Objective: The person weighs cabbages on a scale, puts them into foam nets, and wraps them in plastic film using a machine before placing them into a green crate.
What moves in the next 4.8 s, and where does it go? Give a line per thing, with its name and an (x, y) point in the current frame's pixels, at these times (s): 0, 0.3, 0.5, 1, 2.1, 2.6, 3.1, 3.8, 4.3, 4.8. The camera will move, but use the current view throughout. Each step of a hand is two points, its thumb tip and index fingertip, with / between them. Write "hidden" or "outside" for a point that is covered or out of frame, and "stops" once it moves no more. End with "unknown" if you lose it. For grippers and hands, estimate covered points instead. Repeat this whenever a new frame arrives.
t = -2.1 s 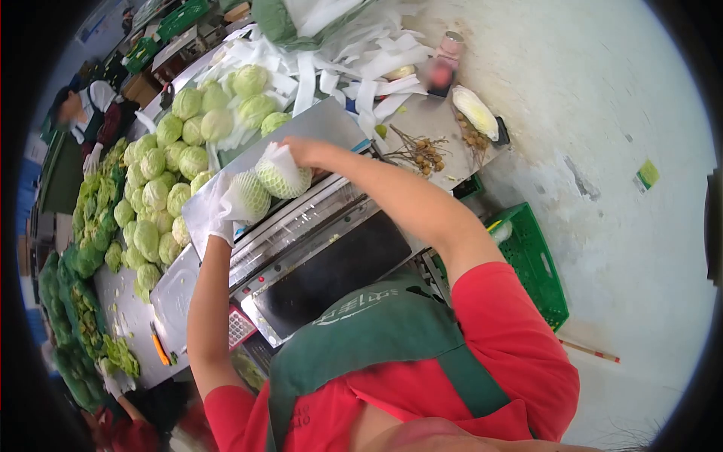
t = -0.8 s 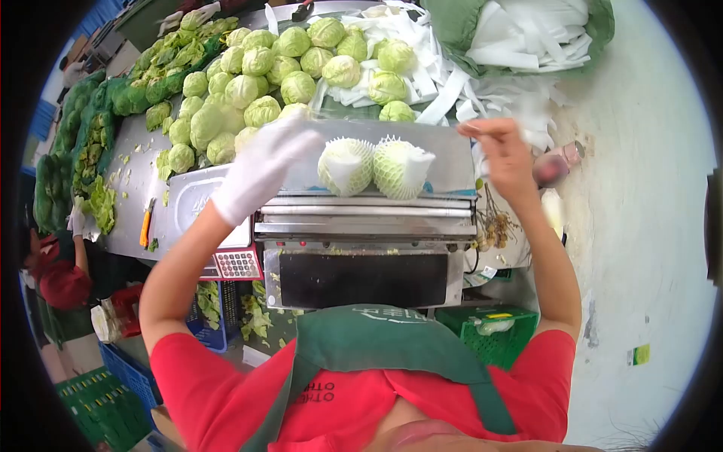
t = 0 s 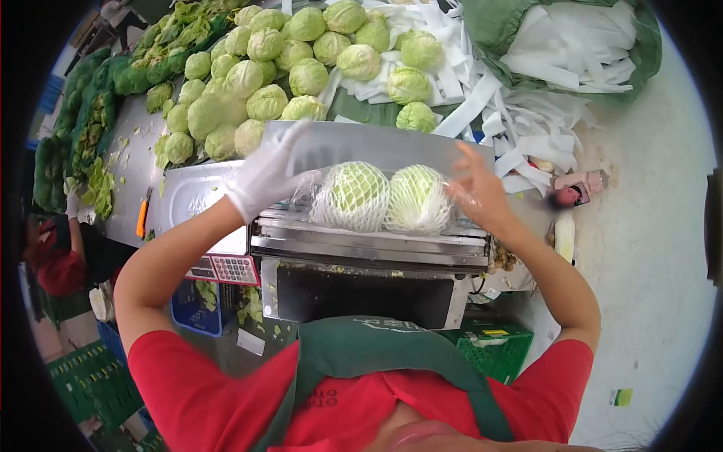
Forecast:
pair of cabbages in foam nets: (384, 199) (384, 190) (386, 156) (376, 321) (374, 328) (419, 393) (422, 398) (496, 370) (492, 357) (517, 395)
clear plastic film: (382, 194) (384, 200) (384, 192) (372, 277) (333, 233) hidden hidden hidden hidden hidden
left hand: (319, 172)/(324, 131) (316, 190)/(352, 208) (341, 166)/(358, 127) (346, 322)/(361, 315) (343, 339)/(341, 327) (428, 376)/(436, 333) (426, 360)/(439, 350) (460, 359)/(457, 358) (461, 355)/(460, 353) (426, 351)/(431, 340)
right hand: (446, 192)/(443, 171) (453, 204)/(430, 213) (426, 186)/(425, 145) (423, 305)/(401, 309) (407, 341)/(405, 336) (420, 349)/(418, 365) (441, 417)/(433, 372) (493, 376)/(491, 367) (489, 365)/(490, 367) (536, 271)/(537, 263)

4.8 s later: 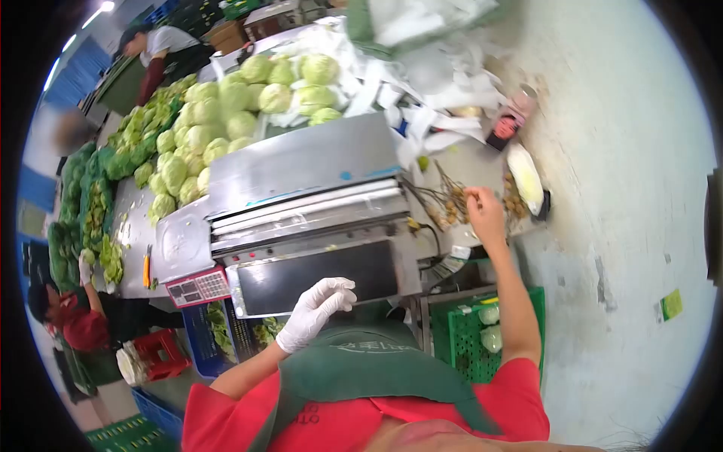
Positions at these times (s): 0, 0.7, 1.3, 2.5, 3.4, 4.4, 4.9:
green cabbage: (174, 174) (174, 174) (169, 217) (147, 239) (157, 240) (293, 162) (298, 165)
green cabbage: hidden hidden (152, 185) (166, 185) (146, 243) (260, 166) (262, 173)
white foam net sleeve: hidden (400, 87) (358, 192) (177, 266) (193, 267) (347, 203) (351, 202)
left hand: (342, 296)/(350, 287) (169, 187)/(149, 171) (177, 218)/(161, 209) (174, 198)/(167, 171) (155, 254)/(143, 231) (271, 181)/(250, 148) (266, 176)/(253, 150)
right hand: (475, 199)/(471, 191) (420, 93)/(416, 82) (353, 142)/(361, 132) (176, 236)/(177, 235) (165, 242)/(185, 223) (293, 160)/(320, 147) (301, 164)/(318, 153)

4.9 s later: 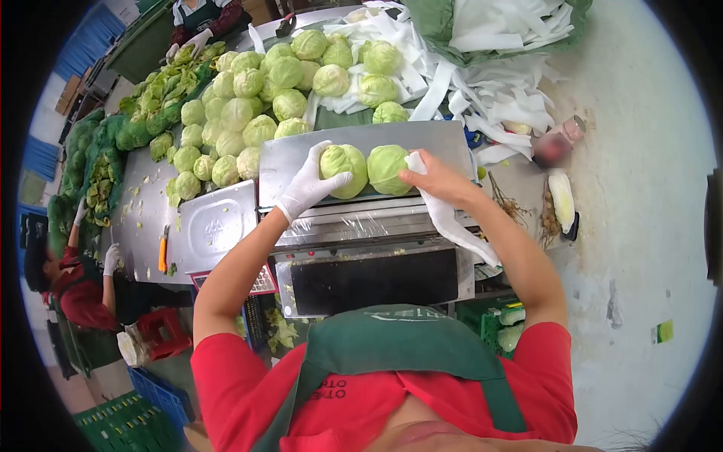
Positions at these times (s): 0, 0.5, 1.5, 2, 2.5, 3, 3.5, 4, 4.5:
green cabbage: (390, 169) (391, 169) (391, 169) (391, 169) (391, 169) (391, 169) (391, 168) (393, 312) (399, 321)
green cabbage: (343, 171) (334, 174) (341, 173) (341, 173) (341, 173) (341, 173) (343, 172) (323, 299) (346, 321)
white foam net sleeve: (443, 217) (457, 225) (408, 275) (445, 298) (406, 297) (392, 276) (368, 163) (364, 302) (377, 317)
left hand: (352, 176)/(329, 141) (341, 180)/(319, 142) (391, 241)/(392, 238) (399, 235)/(396, 220) (384, 237)/(391, 230) (350, 252)/(351, 248) (317, 146)/(327, 153) (321, 271)/(341, 271) (339, 305)/(337, 284)
right hand: (400, 171)/(405, 157) (450, 153)/(437, 151) (404, 230)/(404, 223) (432, 242)/(415, 254) (447, 237)/(443, 240) (417, 269)/(419, 255) (405, 144)/(407, 159) (409, 270)/(387, 281) (440, 290)/(408, 282)

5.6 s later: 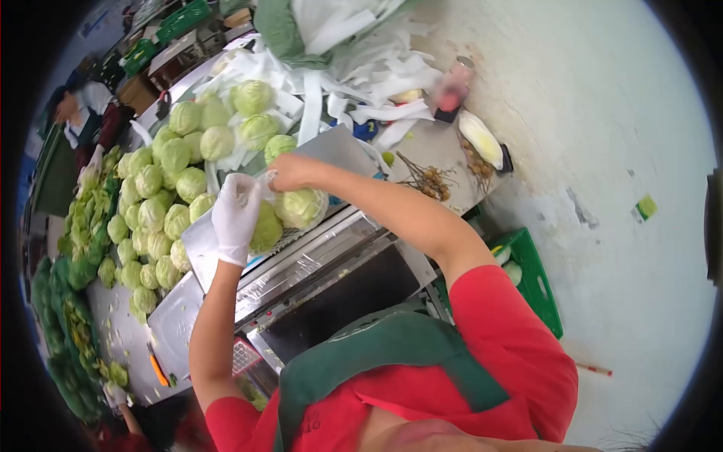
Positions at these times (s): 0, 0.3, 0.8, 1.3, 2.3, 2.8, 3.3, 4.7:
green cabbage: (300, 205) (300, 205) (300, 205) (300, 205) (300, 205) (296, 206) (299, 209) (366, 309)
green cabbage: (263, 227) (263, 227) (263, 227) (263, 227) (263, 227) (257, 231) (261, 237) (328, 329)
white foam net sleeve: (277, 198) (267, 192) (268, 215) (278, 222) (276, 224) (276, 218) (279, 224) (345, 318)
clear plastic film: (305, 262) (305, 262) (305, 262) (305, 262) (302, 273) (281, 222) (286, 230) (340, 284)
left hand: (259, 187)/(249, 181) (237, 188)/(235, 181) (230, 206)/(234, 200) (240, 208)/(239, 203) (230, 303)/(235, 304) (238, 251)/(232, 217) (253, 248)/(253, 222) (338, 351)/(344, 327)
right hand: (275, 192)/(275, 181) (302, 163)/(291, 157) (293, 168)/(289, 172) (299, 188)/(299, 181) (366, 222)/(369, 223) (316, 200)/(289, 184) (301, 184)/(303, 201) (373, 296)/(359, 306)

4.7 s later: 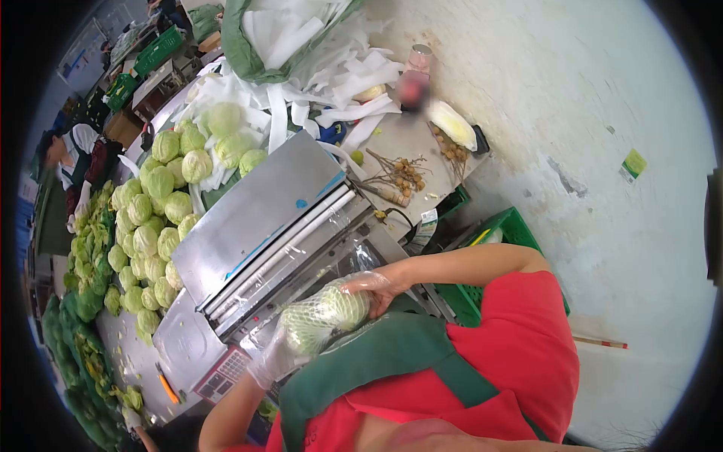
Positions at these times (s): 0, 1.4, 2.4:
green cabbage: (342, 305) (390, 330) (515, 289)
green cabbage: (305, 328) (339, 361) (505, 305)
white foam net sleeve: (323, 316) (365, 346) (509, 296)
left hand: (319, 349)/(322, 325) (343, 321)/(349, 305) (486, 289)/(478, 291)
right hand: (342, 291)/(336, 303) (358, 313)/(358, 324) (526, 290)/(519, 291)

